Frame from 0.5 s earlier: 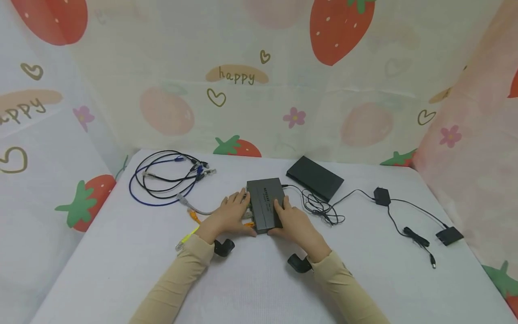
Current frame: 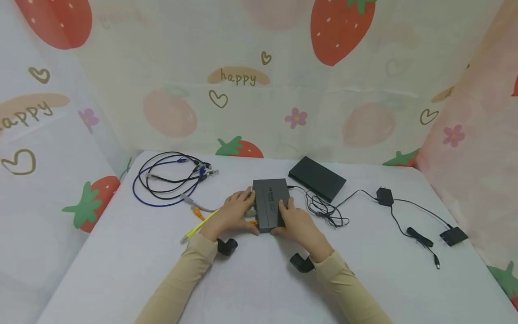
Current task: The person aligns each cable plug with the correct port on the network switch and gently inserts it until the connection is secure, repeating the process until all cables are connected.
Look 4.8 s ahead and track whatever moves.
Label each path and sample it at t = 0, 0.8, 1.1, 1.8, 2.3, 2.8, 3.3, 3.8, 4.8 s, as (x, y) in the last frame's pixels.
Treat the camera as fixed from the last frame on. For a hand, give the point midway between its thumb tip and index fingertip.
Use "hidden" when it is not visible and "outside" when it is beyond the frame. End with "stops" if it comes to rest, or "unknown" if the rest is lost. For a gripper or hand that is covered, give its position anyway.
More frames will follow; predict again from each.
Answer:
gray network switch with colored cables: (271, 203) (281, 199) (282, 196) (288, 196) stops
black network switch: (317, 179) (317, 179) (317, 179) (317, 179) (319, 177) (320, 177) (325, 166) (316, 167) (284, 217)
left hand: (255, 208) (261, 200) (262, 197) (275, 175) (292, 171) (291, 169) (293, 158) (282, 161) (254, 203)
right hand: (272, 213) (278, 205) (278, 202) (320, 180) (330, 186) (329, 184) (332, 175) (327, 176) (300, 218)

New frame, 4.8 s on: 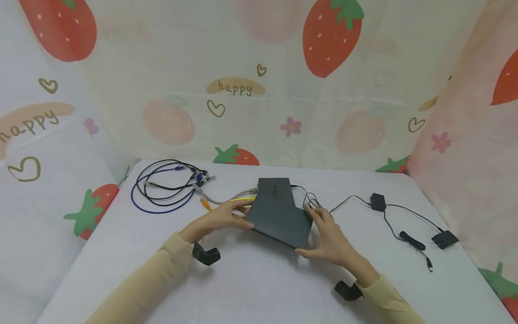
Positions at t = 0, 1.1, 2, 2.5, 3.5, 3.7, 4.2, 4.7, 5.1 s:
gray network switch with colored cables: (276, 192) (276, 192) (276, 192) (278, 199) (282, 188) (283, 184) (286, 181) stops
black network switch: (279, 221) (270, 248) stops
left hand: (250, 208) (242, 237) (238, 210) (238, 208) (247, 193) (248, 189) (248, 186) (215, 177) (203, 184)
right hand: (295, 223) (286, 245) (288, 210) (283, 209) (289, 196) (290, 193) (291, 189) (285, 208) (280, 245)

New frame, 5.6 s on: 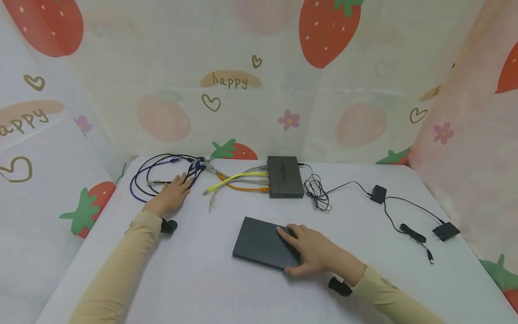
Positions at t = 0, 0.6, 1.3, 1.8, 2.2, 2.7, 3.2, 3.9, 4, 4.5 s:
black network switch: (267, 243) (266, 231) (268, 228) (269, 228) (271, 228) (271, 228) (269, 227) (264, 227) (263, 227) (257, 225)
left hand: (195, 181) (184, 187) (211, 193) (235, 217) (241, 222) (255, 230) (259, 228) (257, 218) (257, 216) (260, 213)
right hand: (276, 242) (273, 233) (281, 220) (292, 220) (287, 222) (285, 229) (280, 230) (271, 234) (269, 235) (260, 238)

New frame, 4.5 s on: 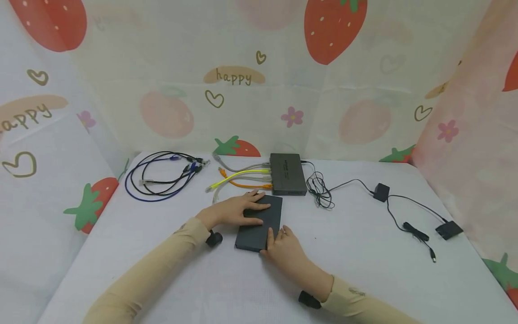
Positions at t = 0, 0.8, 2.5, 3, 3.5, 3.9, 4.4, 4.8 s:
right hand: (263, 236) (261, 235) (399, 217) unknown

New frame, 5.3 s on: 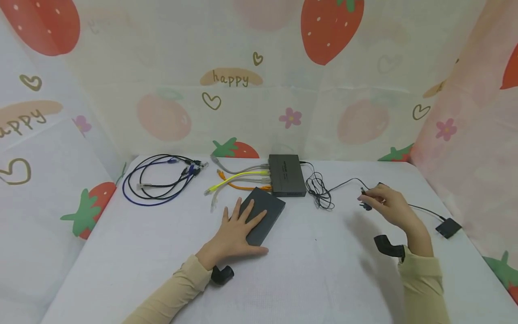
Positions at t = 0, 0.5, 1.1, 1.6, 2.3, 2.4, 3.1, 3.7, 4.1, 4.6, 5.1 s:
black power adapter with bundled cord: (448, 228) (445, 226) (442, 226) (432, 227) (426, 226) (424, 226) (422, 225) stops
left hand: (263, 226) (260, 223) (259, 221) (258, 219) (258, 219) (258, 219) (258, 220) (258, 220) (259, 222) (254, 218) (242, 216)
right hand: (350, 197) (329, 196) (305, 205) (288, 212) (282, 212) (281, 213) (278, 210) (277, 213) (281, 209) (268, 214) (249, 237)

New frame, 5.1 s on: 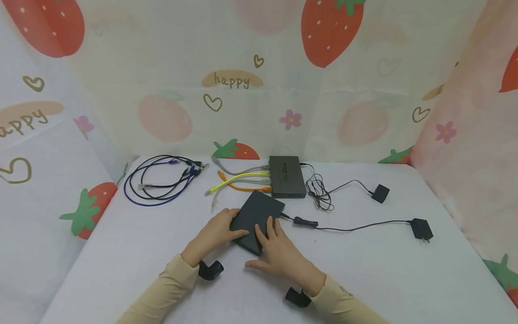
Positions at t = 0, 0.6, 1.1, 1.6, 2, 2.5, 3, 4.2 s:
black network switch: (257, 221) (258, 223) (259, 224) (261, 226) (267, 230) (271, 231) (275, 229) hidden
left hand: (242, 217) (246, 222) (257, 203) (257, 204) (253, 211) (250, 224) (255, 222) (177, 183)
right hand: (249, 238) (260, 238) (260, 238) (264, 238) (274, 238) (282, 235) (287, 229) unknown

